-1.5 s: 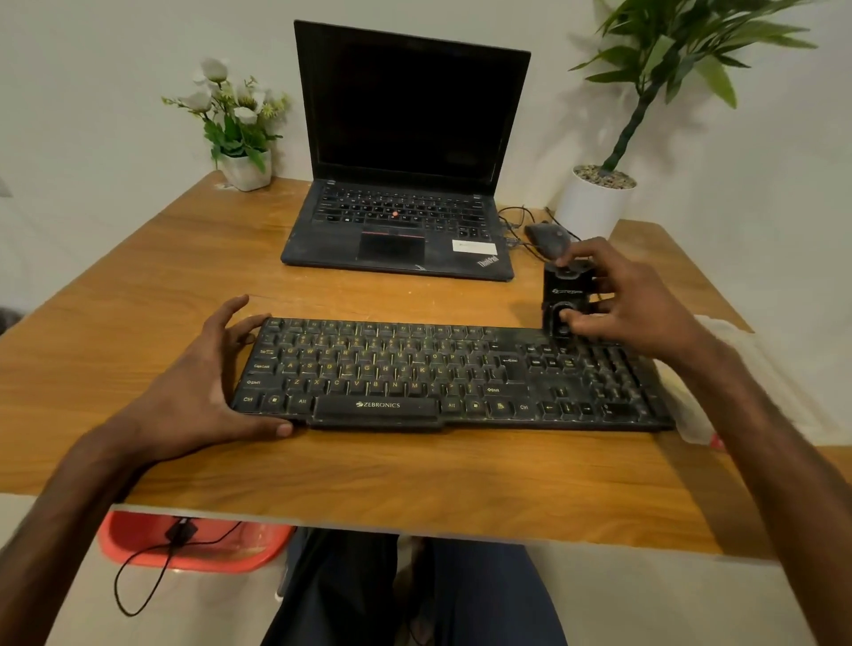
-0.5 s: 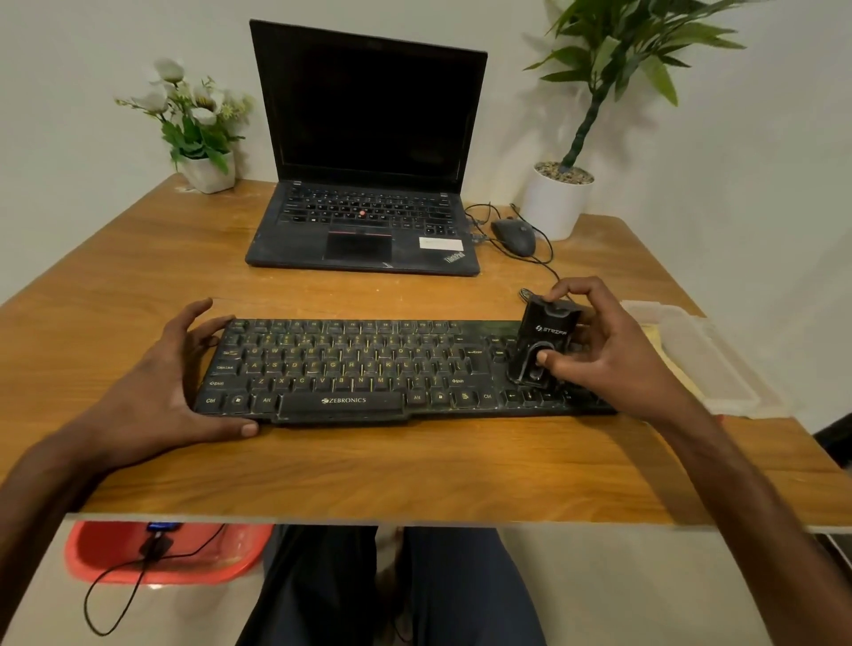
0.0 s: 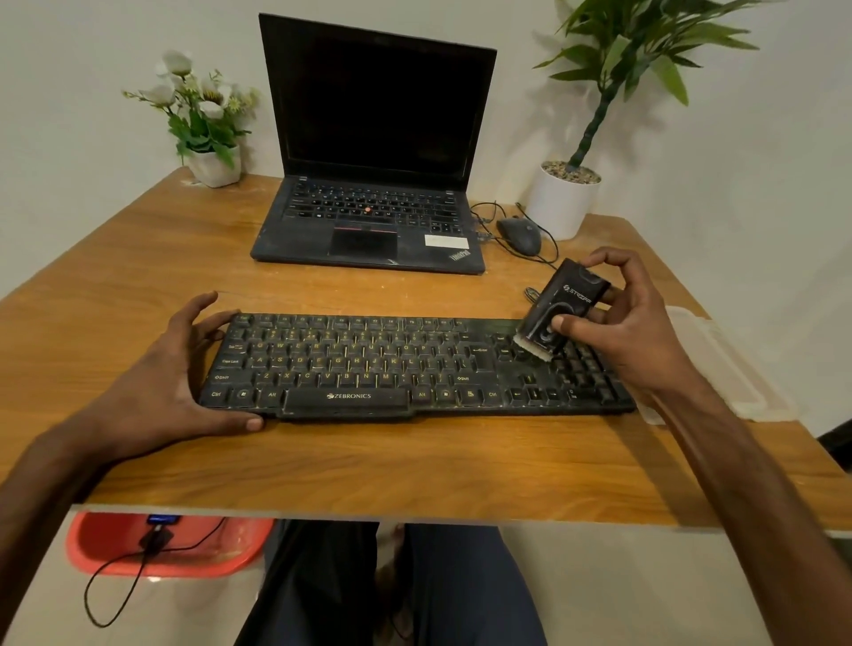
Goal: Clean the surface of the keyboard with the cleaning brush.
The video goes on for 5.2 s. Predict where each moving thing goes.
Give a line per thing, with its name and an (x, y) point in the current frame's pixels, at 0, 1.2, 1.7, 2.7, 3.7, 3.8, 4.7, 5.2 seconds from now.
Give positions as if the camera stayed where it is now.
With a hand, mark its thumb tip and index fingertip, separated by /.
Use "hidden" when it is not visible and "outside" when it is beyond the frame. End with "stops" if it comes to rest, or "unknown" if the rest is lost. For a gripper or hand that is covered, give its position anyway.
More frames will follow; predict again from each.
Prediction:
black cleaning brush: (560, 309) (436, 337) (424, 353) (392, 363) (295, 336) (313, 304) (324, 316) (323, 323)
right hand: (558, 326)/(585, 266) (424, 351)/(432, 287) (418, 374)/(403, 309) (390, 387)/(393, 321) (294, 357)/(283, 286) (309, 327)/(298, 262) (321, 334)/(319, 267) (326, 344)/(305, 280)

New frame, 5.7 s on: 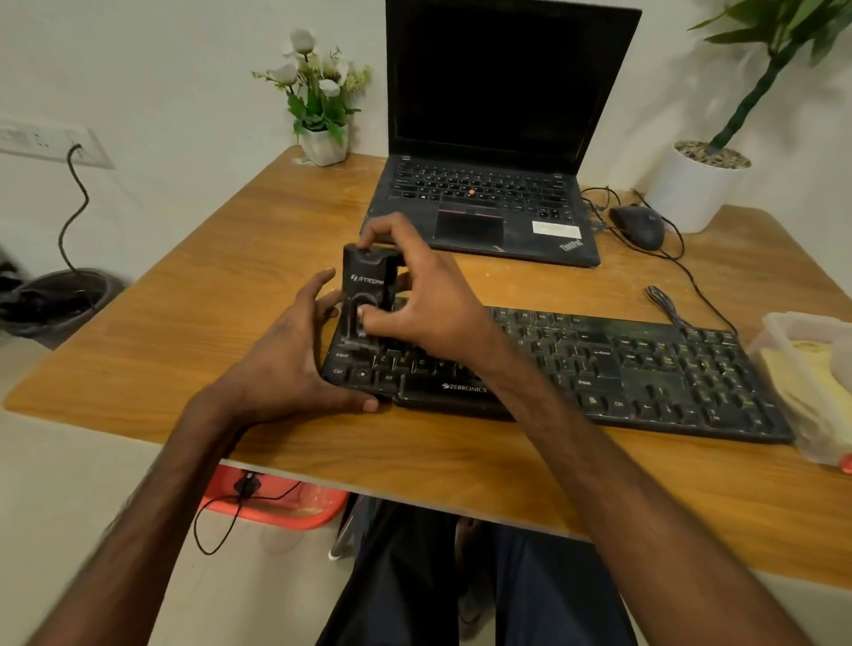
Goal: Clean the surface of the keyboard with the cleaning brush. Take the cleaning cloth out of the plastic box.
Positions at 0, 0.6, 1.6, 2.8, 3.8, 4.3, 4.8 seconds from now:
black cleaning brush: (367, 293) (380, 283) (759, 481) (672, 483) (741, 474) stops
yellow cleaning cloth: (807, 382) (807, 382) (807, 382) (807, 382) (798, 366) (826, 361) outside
left hand: (377, 410)/(343, 261) (374, 407)/(337, 259) (391, 410)/(341, 268) (586, 473)/(553, 347) outside (807, 367)/(790, 267) outside
right hand: (363, 311)/(368, 245) (378, 299)/(398, 234) (705, 458)/(747, 404) (656, 471)/(682, 413) (813, 383)/(818, 365) outside outside

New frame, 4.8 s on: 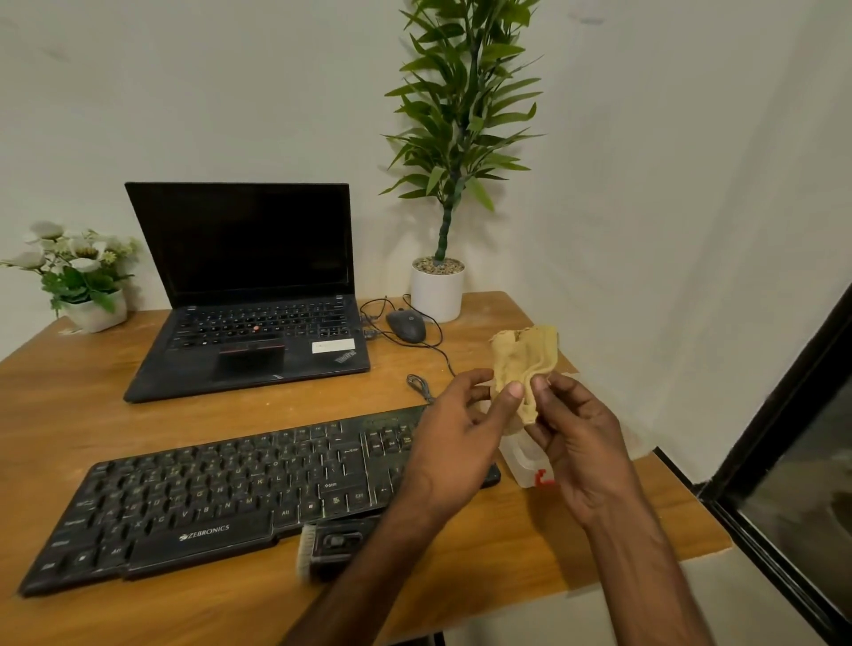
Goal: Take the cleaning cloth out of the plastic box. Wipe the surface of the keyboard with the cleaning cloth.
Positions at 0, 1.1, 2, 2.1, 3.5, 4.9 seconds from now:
yellow cleaning cloth: (524, 365) (458, 420) (481, 483) (476, 484) (443, 326) (445, 439)
black Zebronics keyboard: (273, 487) (273, 487) (273, 484) (272, 485) (230, 468) (236, 472)
left hand: (524, 385)/(502, 364) (468, 399)/(449, 380) (413, 396)/(383, 420) (408, 387)/(382, 424) (391, 336)/(377, 346) (383, 363)/(364, 369)
right hand: (537, 386)/(531, 372) (477, 382)/(472, 370) (492, 450)/(504, 448) (485, 454)/(498, 453) (453, 346)/(453, 310) (462, 464)/(434, 427)

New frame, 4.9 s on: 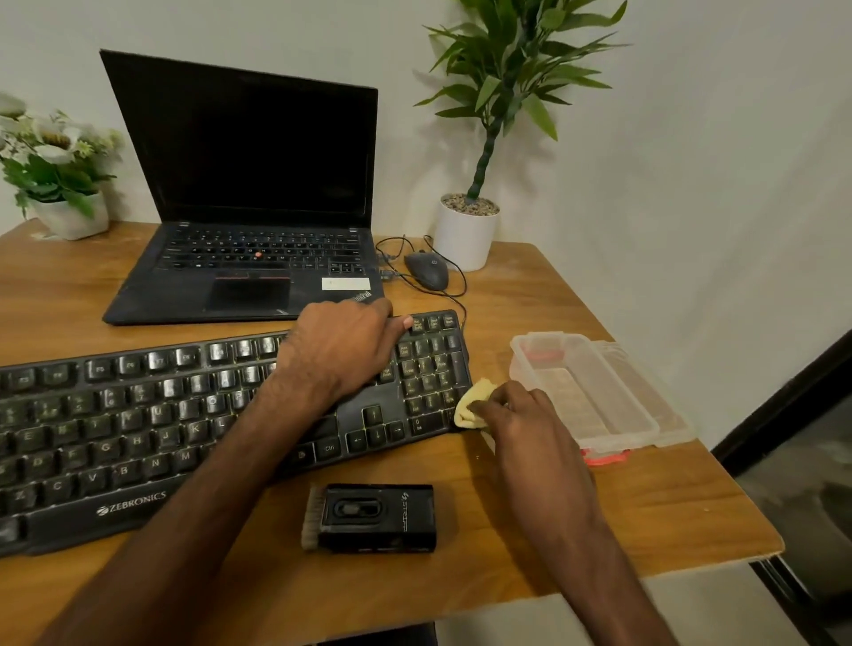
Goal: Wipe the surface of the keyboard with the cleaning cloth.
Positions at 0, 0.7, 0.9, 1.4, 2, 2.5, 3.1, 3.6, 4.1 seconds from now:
yellow cleaning cloth: (475, 404) (485, 384) (466, 375) (472, 371) (481, 386) (456, 332) (446, 362) (437, 373) (428, 370)
black Zebronics keyboard: (233, 420) (242, 420) (243, 420) (239, 424) (232, 427) (235, 429) (239, 428) (226, 437) (233, 447)
left hand: (413, 310)/(385, 315) (420, 318)/(391, 329) (419, 317)/(390, 327) (416, 318)/(388, 326) (409, 320)/(380, 335) (413, 323)/(385, 343) (405, 317)/(387, 341) (410, 336)/(389, 353) (412, 343)/(386, 363)
right hand: (493, 433)/(464, 389) (517, 411)/(495, 379) (493, 425)/(472, 381) (500, 457)/(476, 392) (506, 465)/(476, 398) (460, 343)/(462, 323) (467, 379)/(447, 353) (461, 427)/(434, 384) (458, 416)/(433, 383)

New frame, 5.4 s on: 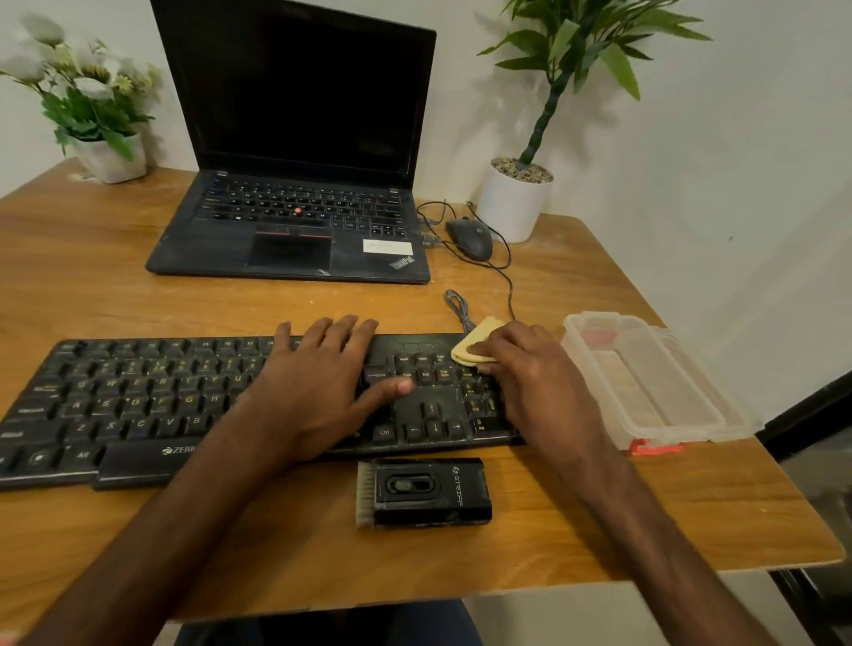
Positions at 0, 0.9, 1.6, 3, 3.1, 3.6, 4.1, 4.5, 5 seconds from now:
yellow cleaning cloth: (475, 342) (487, 358) (458, 357) (395, 343) (454, 338) (452, 390) (458, 407) (422, 418) (426, 365)
left hand: (407, 376)/(376, 313) (401, 376)/(374, 321) (401, 402)/(369, 323) (403, 411)/(338, 329) (405, 412)/(336, 331) (398, 410)/(336, 326) (398, 403)/(333, 327) (391, 401)/(336, 325) (400, 407)/(343, 321)
right hand: (491, 372)/(474, 348) (514, 403)/(478, 365) (502, 388)/(449, 341) (410, 354)/(394, 341) (461, 348)/(444, 332) (467, 408)/(444, 389) (464, 422)/(444, 397) (456, 426)/(413, 421) (451, 402)/(429, 370)

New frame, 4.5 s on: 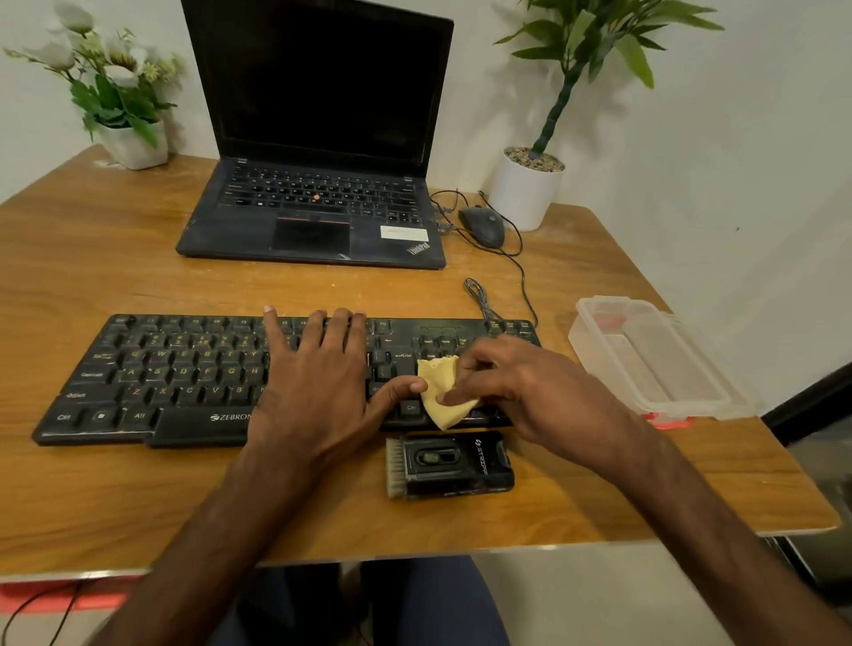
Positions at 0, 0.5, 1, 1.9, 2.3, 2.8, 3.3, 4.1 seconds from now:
yellow cleaning cloth: (445, 390) (447, 343) (443, 329) (418, 330) (450, 347) (436, 327) (456, 354) (445, 370)
left hand: (421, 371)/(361, 305) (426, 379)/(368, 301) (427, 382)/(364, 294) (429, 391)/(364, 290) (435, 395)/(372, 299) (434, 388)/(368, 302) (424, 367)/(361, 294) (420, 365)/(363, 295)
right hand: (477, 399)/(437, 393) (470, 377)/(450, 347) (457, 349)/(440, 325) (448, 340)/(416, 323) (485, 374)/(445, 353) (472, 334)/(434, 322) (481, 386)/(458, 355) (473, 391)/(441, 367)

